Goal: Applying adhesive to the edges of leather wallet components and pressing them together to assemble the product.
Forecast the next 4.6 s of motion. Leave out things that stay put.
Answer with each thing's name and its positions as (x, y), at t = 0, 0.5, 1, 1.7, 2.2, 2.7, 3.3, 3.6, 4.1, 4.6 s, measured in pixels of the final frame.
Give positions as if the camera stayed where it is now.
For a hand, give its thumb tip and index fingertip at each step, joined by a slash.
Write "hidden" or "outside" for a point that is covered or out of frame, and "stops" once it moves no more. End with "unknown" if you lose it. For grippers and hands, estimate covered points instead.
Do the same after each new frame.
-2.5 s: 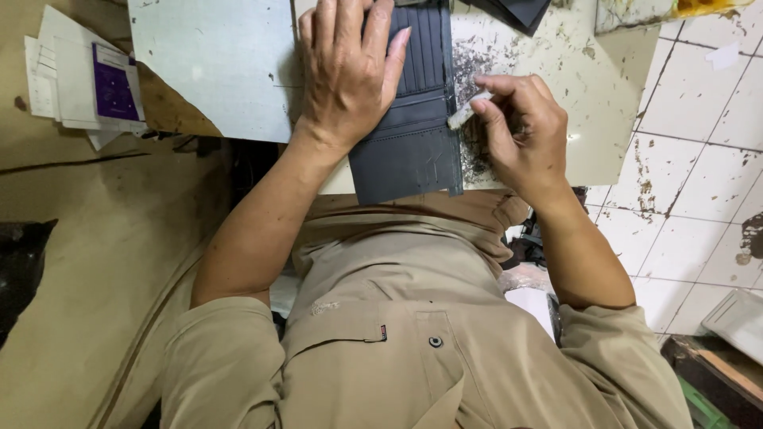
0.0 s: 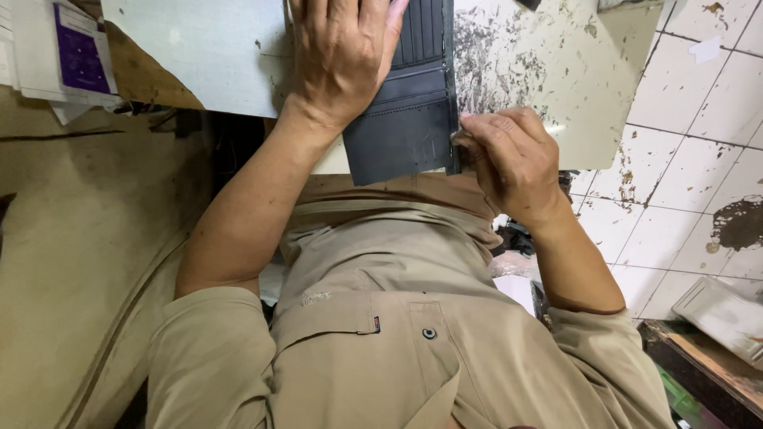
white glue applicator stick: (460, 136) (456, 162) (562, 122) (551, 63) (549, 64) (544, 64) (542, 63) (537, 60) (483, 91) (502, 88)
black leather wallet panel: hidden hidden (398, 76) outside outside outside outside stops
black leather wallet panel: hidden hidden hidden outside outside outside outside outside outside (476, 51)
right hand: (460, 135)/(462, 119) (462, 170)/(457, 155) (574, 119)/(587, 103) (572, 55)/(578, 37) (566, 59)/(574, 42) (562, 58)/(568, 43) (559, 62)/(567, 41) (559, 55)/(571, 29) (498, 84)/(504, 59) (525, 81)/(532, 62)

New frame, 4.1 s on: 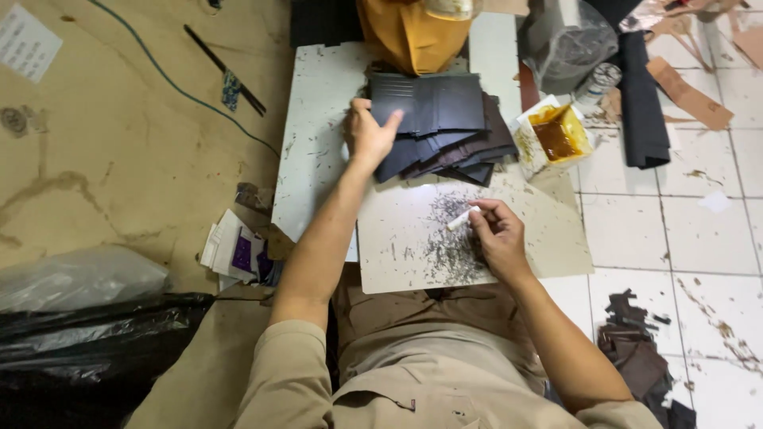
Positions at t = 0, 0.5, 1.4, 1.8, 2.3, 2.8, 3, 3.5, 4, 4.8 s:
white glue applicator stick: (464, 218) (476, 216) (560, 129) (579, 129) (697, 196) (458, 184) (449, 180) (447, 179) (447, 190) (448, 215)
black leather wallet panel: (427, 104) (404, 167) (419, 245) (420, 245) (419, 242) (416, 241) stops
left hand: (398, 115)/(369, 105) (376, 163)/(368, 150) (417, 212)/(395, 192) (423, 208)/(403, 192) stops
right hand: (471, 213)/(470, 200) (488, 210)/(488, 200) (566, 122)/(560, 114) (581, 117)/(580, 114) (618, 160)/(627, 143) (464, 175)/(462, 171) (453, 172)/(454, 167) (451, 171)/(453, 168) (449, 182)/(451, 177) (450, 208)/(451, 202)

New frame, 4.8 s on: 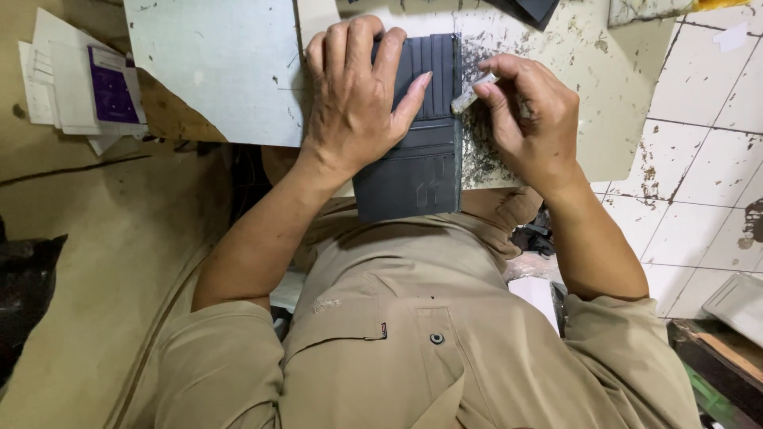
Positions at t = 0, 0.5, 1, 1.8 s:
white glue applicator stick: (473, 93) (471, 113) (465, 135) (464, 89)
black leather wallet panel: (407, 127) (406, 130) (406, 128) (402, 108)
left hand: (428, 72)/(398, 35) (427, 73)/(395, 38) (429, 66)/(398, 38) (405, 27)/(373, 15)
right hand: (480, 81)/(484, 67) (480, 107)/(481, 95) (468, 128)/(469, 113) (465, 79)/(471, 63)

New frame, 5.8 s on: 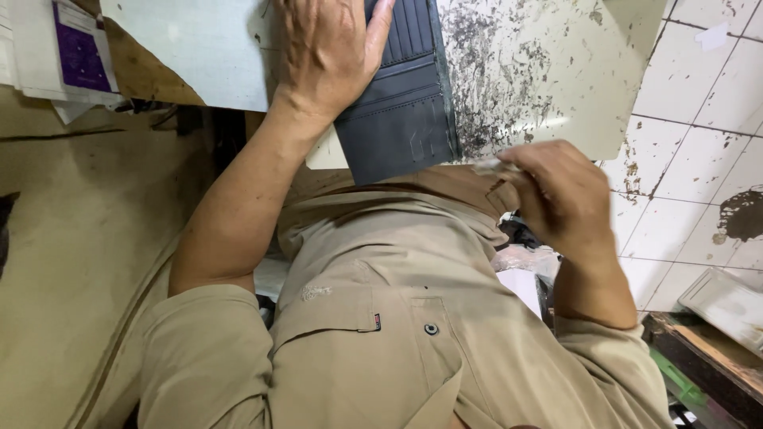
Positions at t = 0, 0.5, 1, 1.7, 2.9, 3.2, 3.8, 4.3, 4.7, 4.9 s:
white glue applicator stick: (491, 166) (459, 160) (556, 152) (534, 80) (532, 68) (550, 62) (660, 48) (717, 38) outside outside
black leather wallet panel: hidden hidden (396, 77) outside outside outside hidden hidden hidden hidden
black leather wallet panel: hidden hidden hidden outside outside outside outside outside (396, 96) (398, 93)
right hand: (504, 178)/(504, 159) (464, 177)/(457, 168) (571, 149)/(575, 139) (553, 77)/(557, 63) (549, 70)/(553, 52) (571, 60)/(588, 28) (693, 51)/(674, 44) (755, 33)/(757, 25) outside outside

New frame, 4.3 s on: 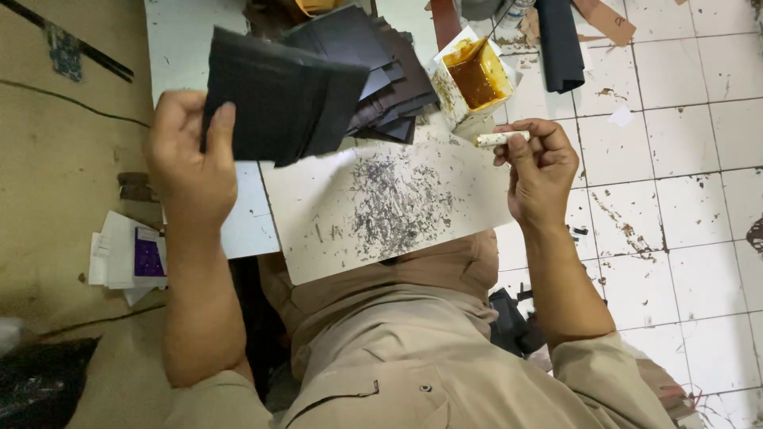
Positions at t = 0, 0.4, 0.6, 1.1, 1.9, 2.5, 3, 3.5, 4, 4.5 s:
white glue applicator stick: (502, 138) (500, 105) (500, 77) (478, 69) (585, 125) (363, 146) (360, 146) (364, 166) (374, 187) (377, 201)
black leather wallet panel: (284, 99) (348, 222) stops
left hand: (232, 103)/(222, 107) (323, 178)/(323, 166) (335, 176)/(323, 156) (341, 179)/(322, 162) (342, 184)/(321, 174) stops
right hand: (515, 131)/(519, 127) (510, 105)/(513, 89) (510, 72)/(511, 58) (481, 60)/(473, 51) (546, 114)/(555, 95) (364, 139)/(363, 131) (361, 138)/(360, 132) (368, 159)/(363, 153) (376, 182)/(371, 176) (380, 198)/(375, 192)

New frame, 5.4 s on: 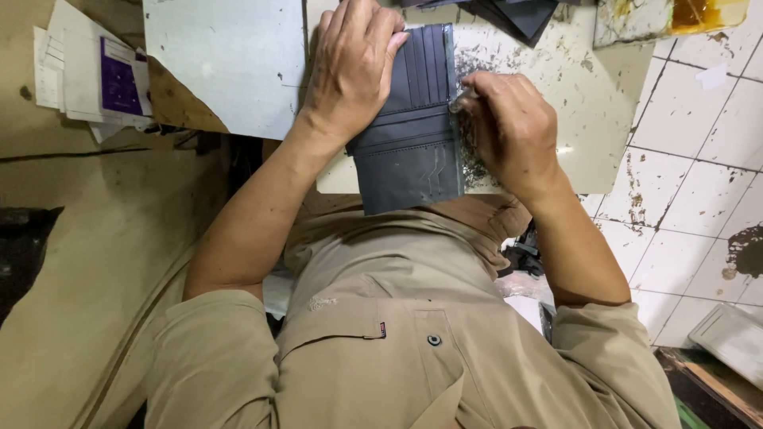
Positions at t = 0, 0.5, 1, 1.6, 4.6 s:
white glue applicator stick: (463, 99) (456, 132) outside outside (548, 125)
left hand: (401, 32)/(395, 31) (400, 29)/(394, 28) (399, 16)/(400, 8) (415, 21)/(400, 3) unknown
right hand: (462, 95)/(466, 79) (466, 125)/(454, 115) outside outside (563, 119)/(569, 109)

